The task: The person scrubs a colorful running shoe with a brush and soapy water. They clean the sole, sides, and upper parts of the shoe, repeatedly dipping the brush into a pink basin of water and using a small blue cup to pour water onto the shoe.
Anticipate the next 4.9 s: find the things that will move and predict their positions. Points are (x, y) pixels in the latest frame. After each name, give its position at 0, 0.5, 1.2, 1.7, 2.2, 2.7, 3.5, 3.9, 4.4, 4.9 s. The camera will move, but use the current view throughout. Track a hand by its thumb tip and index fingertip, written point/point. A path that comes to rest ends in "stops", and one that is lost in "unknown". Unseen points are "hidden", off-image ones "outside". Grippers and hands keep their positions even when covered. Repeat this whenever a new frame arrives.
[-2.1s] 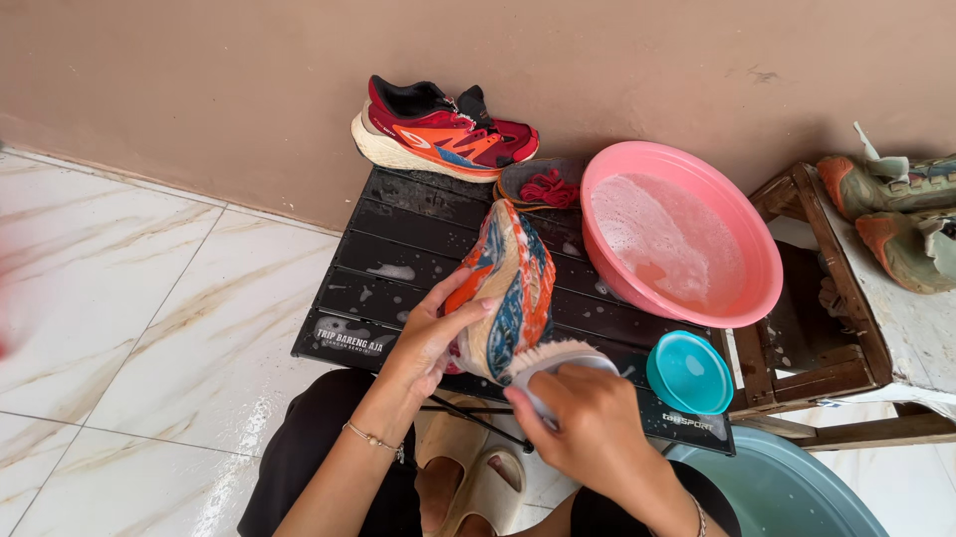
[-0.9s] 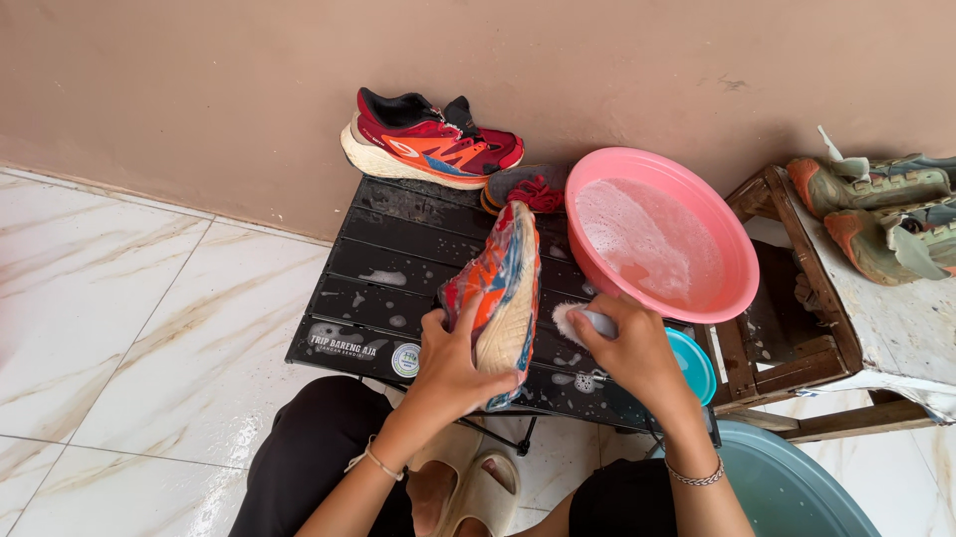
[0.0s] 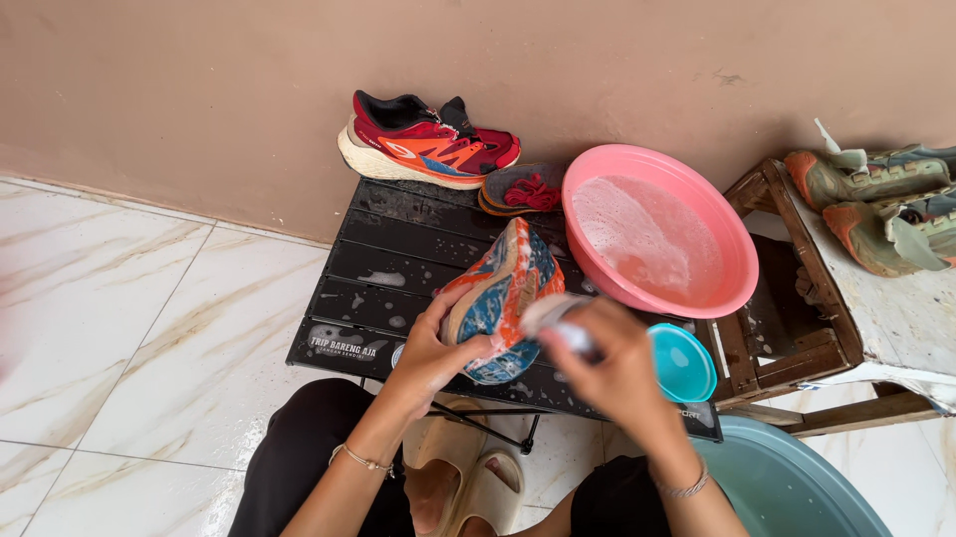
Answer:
gray scrub brush with white bristles: (562, 324) (552, 367) (543, 358) (536, 336) (554, 326) (547, 347) (554, 337) (546, 328) stops
left hand: (511, 341)/(482, 281) (505, 340)/(486, 283) (509, 329)/(494, 277) (514, 314)/(480, 270) (492, 297)/(469, 270) (517, 322)/(488, 268) (521, 326)/(489, 268) (518, 334)/(490, 272) (512, 342)/(485, 277) (507, 350)/(484, 285)
right hand: (540, 335)/(553, 337) (523, 380)/(548, 385) (524, 354)/(545, 361) (515, 334)/(538, 343) (530, 327)/(554, 340) (534, 353)/(559, 362) (542, 337)/(565, 350) (515, 340)/(543, 352) (533, 341)/(560, 350) (525, 354)/(559, 363)

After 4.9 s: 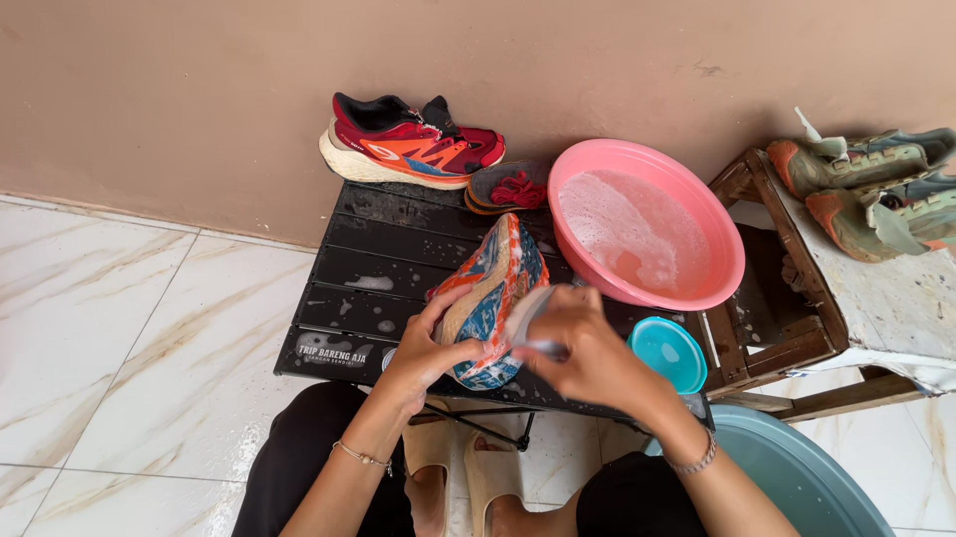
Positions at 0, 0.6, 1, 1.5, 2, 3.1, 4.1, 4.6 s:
gray scrub brush with white bristles: (532, 324) (535, 310) (515, 342) (534, 298) (510, 331) (515, 331) (518, 327) (524, 312)
left hand: (495, 351)/(471, 286) (489, 365)/(470, 295) (489, 370)/(470, 298) (490, 379)/(478, 303) (490, 373)/(475, 303) (483, 369)/(470, 299) (482, 362)/(472, 293) (475, 364)/(464, 295)
right hand: (514, 355)/(547, 362) (511, 335)/(536, 345) (495, 373)/(535, 381) (512, 323)/(544, 335) (490, 366)/(521, 374) (490, 361)/(520, 371) (501, 352)/(525, 356) (503, 332)/(522, 331)

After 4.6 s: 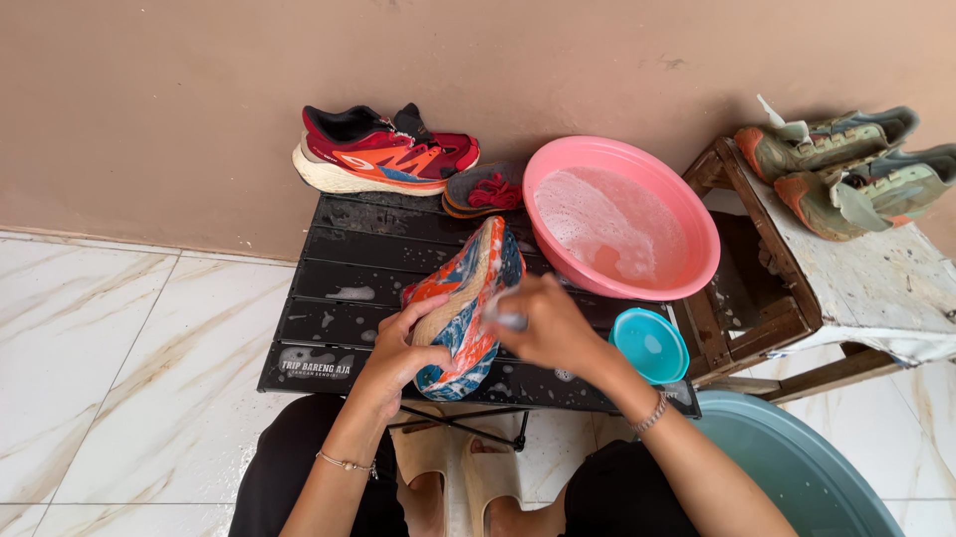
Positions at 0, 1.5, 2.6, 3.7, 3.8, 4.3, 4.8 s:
gray scrub brush with white bristles: (502, 312) (506, 311) (515, 297) (528, 293) (478, 318) (502, 311) (529, 287)
left hand: (456, 367)/(443, 298) (453, 355)/(442, 289) (452, 380)/(458, 291) (457, 375)/(456, 278) stops
right hand: (482, 333)/(501, 331) (495, 322)/(504, 312) (503, 321)/(507, 320) (497, 337)/(502, 336) (465, 365)/(469, 364) (494, 344)/(499, 343) (521, 321)/(528, 319)

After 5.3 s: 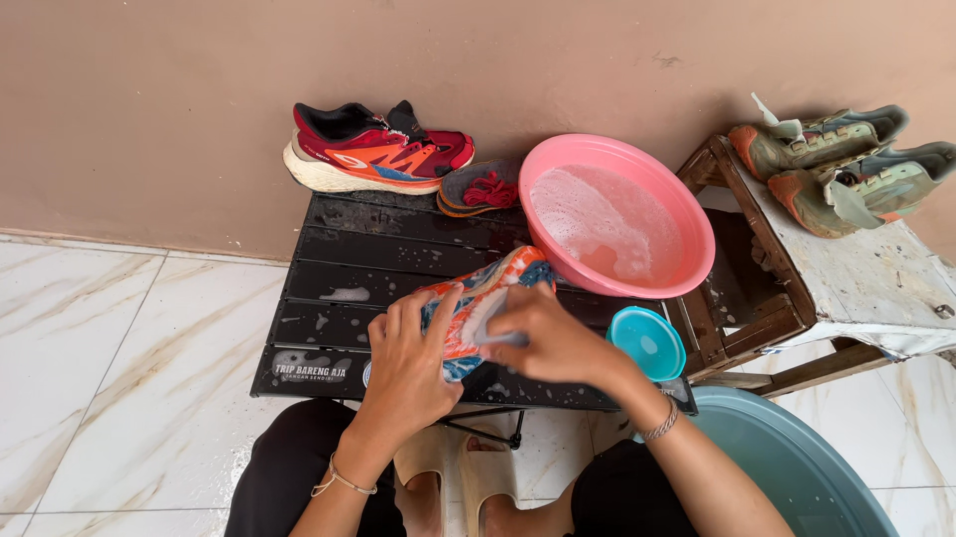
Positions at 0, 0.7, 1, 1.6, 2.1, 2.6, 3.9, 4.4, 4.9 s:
gray scrub brush with white bristles: (490, 321) (488, 313) (514, 288) (514, 290) (514, 291) (548, 270) (488, 334) (528, 313) (504, 339)
left hand: (449, 382)/(459, 287) (447, 382)/(461, 290) (447, 382)/(460, 290) (448, 382)/(459, 289) (447, 383)/(458, 291) (454, 371)/(449, 288) (434, 363)/(448, 292) stops
right hand: (485, 353)/(491, 360) (482, 345)/(493, 347) (499, 312)/(511, 318) (503, 296)/(513, 300) (503, 298)/(510, 302) (535, 269)/(536, 273) (480, 371)/(486, 367) (520, 340)/(527, 338) (500, 372)/(503, 372)

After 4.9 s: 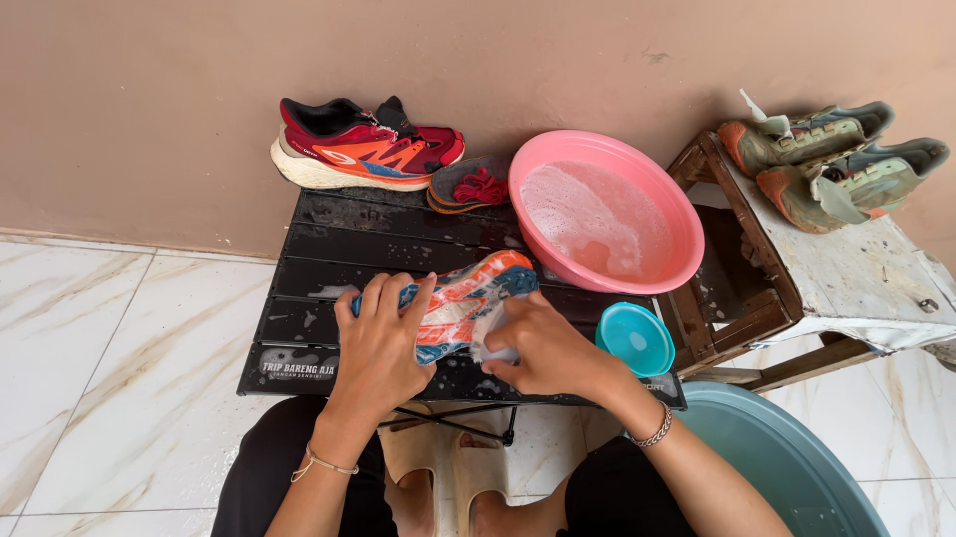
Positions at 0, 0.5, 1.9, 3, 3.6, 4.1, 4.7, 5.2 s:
gray scrub brush with white bristles: (493, 334) (534, 297) (512, 328) (509, 311) (504, 306) (528, 283) (528, 289) (500, 314)
left hand: (421, 359)/(432, 284) (420, 359)/(433, 284) (416, 364)/(434, 288) (411, 363)/(433, 287) (410, 364)/(435, 288) (427, 367)/(451, 289) (438, 369)/(455, 303) (432, 371)/(455, 303)
right hand: (489, 368)/(492, 367) (518, 329)/(527, 326) (504, 344)/(506, 346) (495, 320)/(498, 320) (490, 317)/(503, 318) (516, 283)/(525, 287) (526, 291)/(537, 294) (487, 326)/(492, 323)

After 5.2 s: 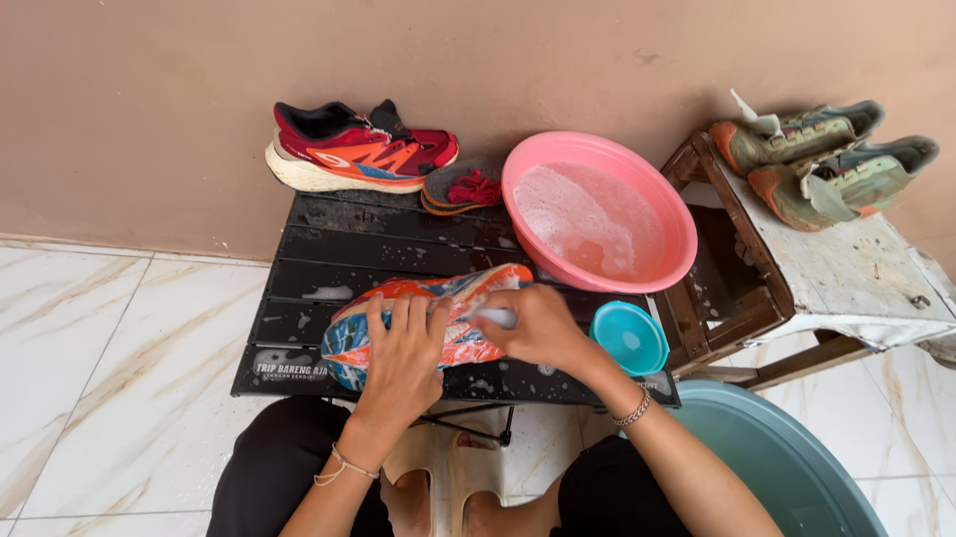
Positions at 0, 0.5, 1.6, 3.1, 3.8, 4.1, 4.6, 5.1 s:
red running shoe with soapy orange and blue sole: (429, 324) (425, 328) (429, 326) (429, 326) (409, 317) (406, 318) (406, 322) (395, 315)
gray scrub brush with white bristles: (491, 315) (500, 292) (520, 281) (546, 303) (504, 295) (524, 304) (502, 315) (521, 300)
left hand: (425, 372)/(447, 305) (426, 371)/(446, 307) (427, 373)/(448, 305) (428, 374)/(448, 307) (406, 365)/(423, 292) (410, 366)/(422, 293) (426, 359)/(448, 287) (414, 355)/(427, 279)
right hand: (479, 326)/(484, 323) (487, 297)/(494, 295) (507, 277)/(517, 284) (524, 287)/(536, 294) (495, 309)/(497, 303) (516, 302)/(526, 310) (484, 327)/(495, 334) (508, 309)/(518, 316)

